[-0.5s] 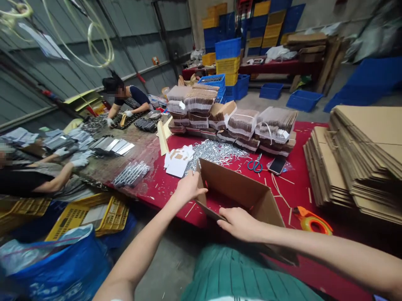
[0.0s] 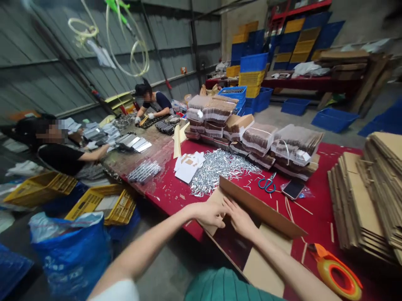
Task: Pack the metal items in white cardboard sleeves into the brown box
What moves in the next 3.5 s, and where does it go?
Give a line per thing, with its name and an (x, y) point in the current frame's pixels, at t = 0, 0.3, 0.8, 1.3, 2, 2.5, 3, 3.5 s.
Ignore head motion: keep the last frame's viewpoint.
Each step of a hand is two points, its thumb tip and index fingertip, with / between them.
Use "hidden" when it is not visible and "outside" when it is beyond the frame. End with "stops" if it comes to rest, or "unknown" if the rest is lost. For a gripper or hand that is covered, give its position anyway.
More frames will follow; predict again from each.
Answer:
brown cardboard box: (251, 238) (246, 226) (238, 220) (239, 226) (228, 213) (242, 227) (242, 227) (238, 223)
orange tape dispenser: (335, 273) (335, 273) (335, 273) (318, 258) (256, 225) (218, 199) (217, 199) (273, 232)
left hand: (223, 223)/(228, 216) (219, 193)/(216, 185) (223, 188)/(217, 184) (222, 189)/(216, 183) (242, 206)/(245, 214) (210, 199)/(209, 203) (215, 192)/(216, 193) (219, 185)/(215, 188)
right hand: (231, 213)/(221, 201) (249, 189)/(244, 186) (280, 226)/(279, 214) (326, 261)/(333, 264) (266, 240)/(261, 216) (223, 209)/(220, 192) (225, 210)/(220, 192) (286, 252)/(269, 228)

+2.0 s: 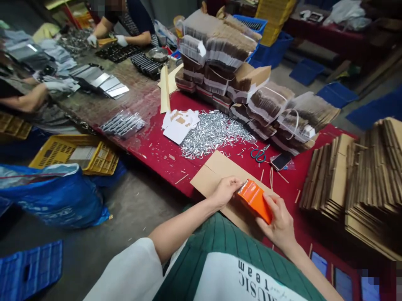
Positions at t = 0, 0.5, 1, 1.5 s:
brown cardboard box: (226, 186) (232, 194) (232, 194) (229, 191)
orange tape dispenser: (255, 201) (216, 171) (216, 171) (267, 205)
left hand: (244, 181)/(243, 188) (203, 166)/(201, 169) (208, 160)/(209, 161) (216, 155)/(210, 156)
right hand: (260, 213)/(264, 194) (221, 181)/(220, 164) (223, 182)/(221, 165) (274, 222)/(264, 203)

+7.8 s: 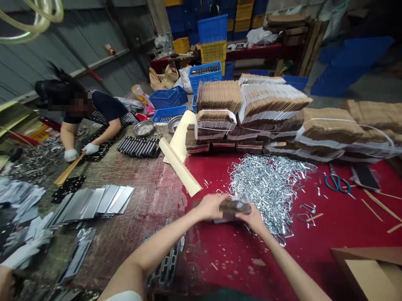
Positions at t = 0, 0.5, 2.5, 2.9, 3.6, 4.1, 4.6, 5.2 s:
loose stack of white cardboard sleeves: (227, 207) (226, 170) stops
teal-handled scissors: (337, 181) (337, 181) (337, 181) (337, 181) (324, 183) (267, 219) (265, 234) (262, 258)
bundle of flat cardboard sleeves: (215, 125) (215, 125) (221, 203) (221, 201) (219, 207) (224, 213) (221, 228) (218, 231)
left hand: (222, 215)/(228, 197) (220, 166)/(224, 156) (202, 224)/(212, 221) (213, 204)/(209, 192) (216, 206)/(216, 195) (231, 233)/(228, 220) (234, 240)/(236, 246) (233, 258)/(234, 271)
right hand: (237, 214)/(242, 201) (232, 172)/(239, 170) (254, 188)/(243, 187) (304, 181)/(301, 181) (322, 181)/(330, 184) (260, 222)/(259, 221) unknown

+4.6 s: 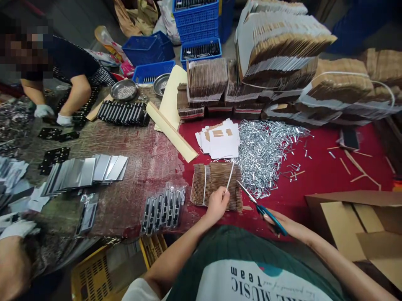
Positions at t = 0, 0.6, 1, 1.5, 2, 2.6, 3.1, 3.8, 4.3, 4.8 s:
teal-handled scissors: (257, 186) (253, 205) (244, 191) (230, 219) (229, 216) (230, 217) (232, 216) (230, 210) (249, 190) (224, 216)
bundle of flat cardboard sleeves: (217, 186) (215, 187) (216, 188) (220, 184) (220, 183) (219, 180) (220, 184) (221, 184) (220, 177) (216, 176)
left hand: (229, 193)/(231, 197) (229, 206)/(229, 214) (213, 208)/(214, 216) (206, 198)/(205, 193) (203, 191)/(205, 190) (205, 188)/(206, 188) (200, 192)/(201, 193) (199, 195)/(201, 193) (197, 187)/(202, 184) (127, 157)/(134, 155)

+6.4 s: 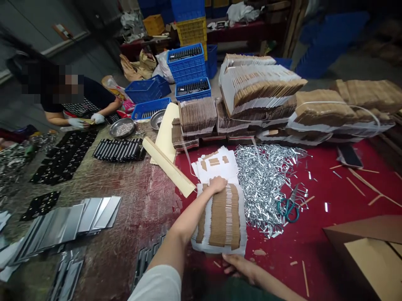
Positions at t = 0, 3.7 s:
teal-handled scissors: (288, 207) (298, 223)
bundle of flat cardboard sleeves: (220, 216) (222, 171)
bundle of flat cardboard sleeves: (261, 87) (217, 223)
left hand: (226, 180)/(223, 184) (235, 250)/(231, 241)
right hand: (225, 251)/(224, 261) (290, 226)/(291, 228)

